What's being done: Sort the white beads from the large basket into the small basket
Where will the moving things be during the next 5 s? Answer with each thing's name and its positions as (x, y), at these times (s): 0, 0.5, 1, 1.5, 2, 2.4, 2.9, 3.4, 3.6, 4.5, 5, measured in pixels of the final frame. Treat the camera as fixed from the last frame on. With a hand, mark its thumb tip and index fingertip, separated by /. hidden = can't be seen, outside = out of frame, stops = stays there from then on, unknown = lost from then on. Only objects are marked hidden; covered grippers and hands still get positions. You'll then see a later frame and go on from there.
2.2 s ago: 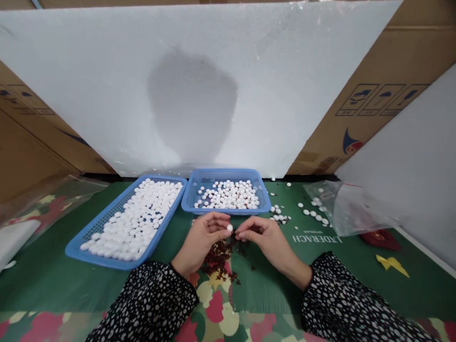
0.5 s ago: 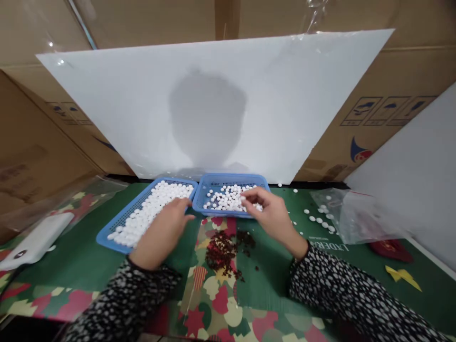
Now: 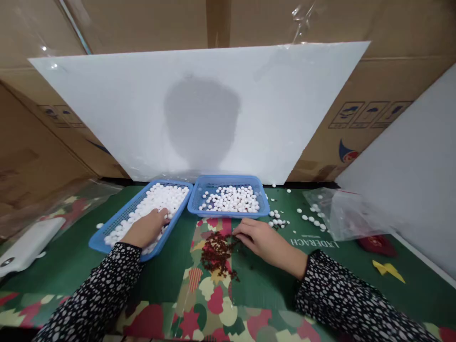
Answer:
handful of white beads: hidden (158, 209) (224, 230) (219, 225) (220, 226) (221, 228) (221, 235) (221, 238) (222, 239) (226, 233) (226, 231)
white bead: hidden hidden (232, 223) (233, 226) (234, 227) (235, 229) (247, 225) hidden hidden hidden hidden
left hand: (166, 220)/(166, 220) (170, 195)/(165, 199) (233, 220)/(233, 223) (235, 224)/(233, 225) (237, 226)/(235, 228) (238, 227)/(235, 231) (234, 219)/(235, 227) (232, 222)/(233, 231) (235, 225)/(235, 230) (241, 230)/(234, 233) (241, 229)/(233, 234)
right hand: (239, 236)/(233, 238) (236, 241)/(236, 245) (241, 227)/(243, 226) (242, 227)/(241, 228) (238, 228)/(240, 233) (238, 229)/(241, 231) (246, 227)/(245, 225) (249, 247)/(248, 250) (246, 239)/(247, 242) (241, 229)/(238, 231) (234, 236)/(236, 235)

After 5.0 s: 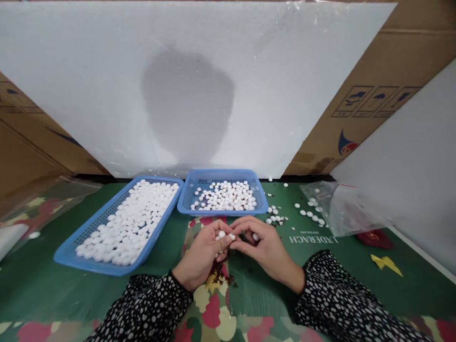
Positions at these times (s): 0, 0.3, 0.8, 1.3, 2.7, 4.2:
handful of white beads: (221, 235) (215, 243) (215, 244) (214, 242) (216, 231) (218, 239)
left hand: (237, 233)/(228, 236) (226, 218)/(222, 229) (230, 225)/(231, 226) (230, 226)/(233, 223) (233, 229)/(234, 224) (233, 231)/(233, 228)
right hand: (229, 241)/(232, 238) (234, 201)/(233, 198) (250, 240)/(247, 241) (247, 236)/(246, 239) (238, 234)/(240, 237) (246, 243)/(248, 243)

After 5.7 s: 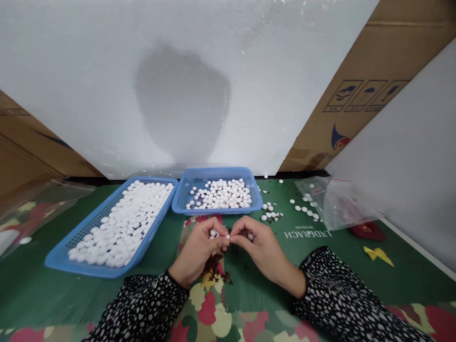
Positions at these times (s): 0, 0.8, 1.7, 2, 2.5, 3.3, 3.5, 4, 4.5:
left hand: (233, 237)/(223, 237) (223, 219)/(222, 220) (235, 232)/(232, 236) (235, 233)/(231, 237) (235, 235)/(230, 242) (220, 222)/(221, 224) (223, 223)/(221, 229) (226, 224)/(224, 225) (226, 225)/(224, 227)
right hand: (230, 234)/(234, 240) (237, 235)/(237, 230) (234, 232)/(237, 237) (234, 234)/(237, 239) (231, 233)/(224, 233) (236, 223)/(232, 229) (241, 235)/(236, 240) (234, 244)/(229, 241) (233, 228)/(235, 231)

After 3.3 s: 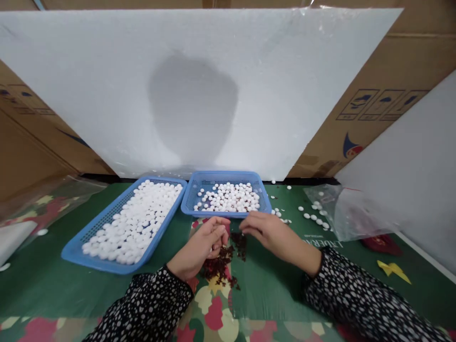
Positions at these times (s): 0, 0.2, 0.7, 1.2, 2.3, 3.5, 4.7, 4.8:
white bead: hidden hidden (230, 230) (232, 230) (236, 236) (262, 234) hidden hidden
left hand: (229, 225)/(230, 226) (232, 226)/(229, 231) (236, 227)/(233, 227) (236, 228)/(233, 230) (238, 234)/(238, 238) (237, 233)/(232, 230) (237, 232)/(225, 230) (232, 231)/(226, 229)
right hand: (244, 227)/(240, 233) (248, 239)/(243, 243) (241, 248)/(236, 244) (242, 232)/(244, 235) (237, 238)/(244, 242) (243, 235)/(244, 238) (245, 232)/(240, 233) (254, 229)/(251, 228)

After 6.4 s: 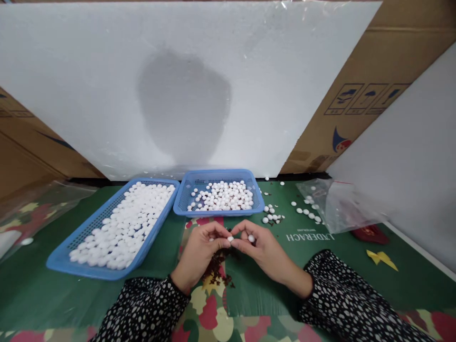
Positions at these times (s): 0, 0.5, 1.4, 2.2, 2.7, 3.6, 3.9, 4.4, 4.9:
left hand: (233, 240)/(230, 240) (230, 230)/(219, 227) (234, 236)/(227, 234) (232, 235)/(224, 242) (235, 233)/(227, 241) (148, 223)/(150, 217) (154, 219)/(154, 220) (156, 223)/(155, 224) (146, 204)/(141, 214)
right hand: (232, 239)/(232, 237) (238, 230)/(233, 235) (239, 229)/(237, 234) (236, 241)/(229, 236) (232, 241)/(230, 239) (239, 261)/(239, 259) (236, 265)/(235, 258) (235, 259)/(233, 262) (232, 249)/(236, 255)

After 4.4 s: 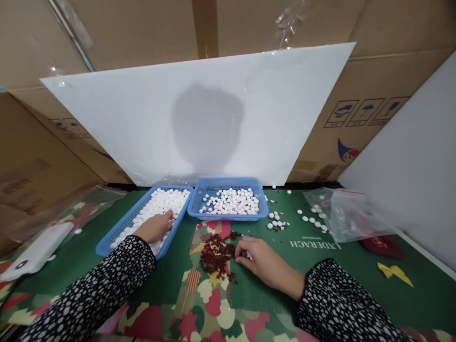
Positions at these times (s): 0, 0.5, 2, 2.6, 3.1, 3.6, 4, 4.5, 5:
handful of white beads: hidden (152, 221) (223, 249) (224, 251) (224, 250) (218, 242) stops
white bead: hidden hidden (236, 230) (235, 231) (235, 230) (246, 209) (244, 197) hidden hidden
left hand: (174, 222)/(173, 223) (167, 204)/(163, 212) (235, 227)/(237, 238) (235, 226)/(239, 240) (236, 225)/(236, 239) (229, 223)/(225, 229) (227, 228)/(229, 227) (229, 225)/(234, 226) (230, 222)/(229, 232)
right hand: (240, 259)/(238, 260) (238, 248)/(240, 253) (239, 232)/(241, 238) (239, 230)/(242, 238) (238, 230)/(235, 228) (246, 209)/(247, 211) (244, 197)/(245, 199) (238, 218)/(245, 228) (237, 230)/(238, 233)

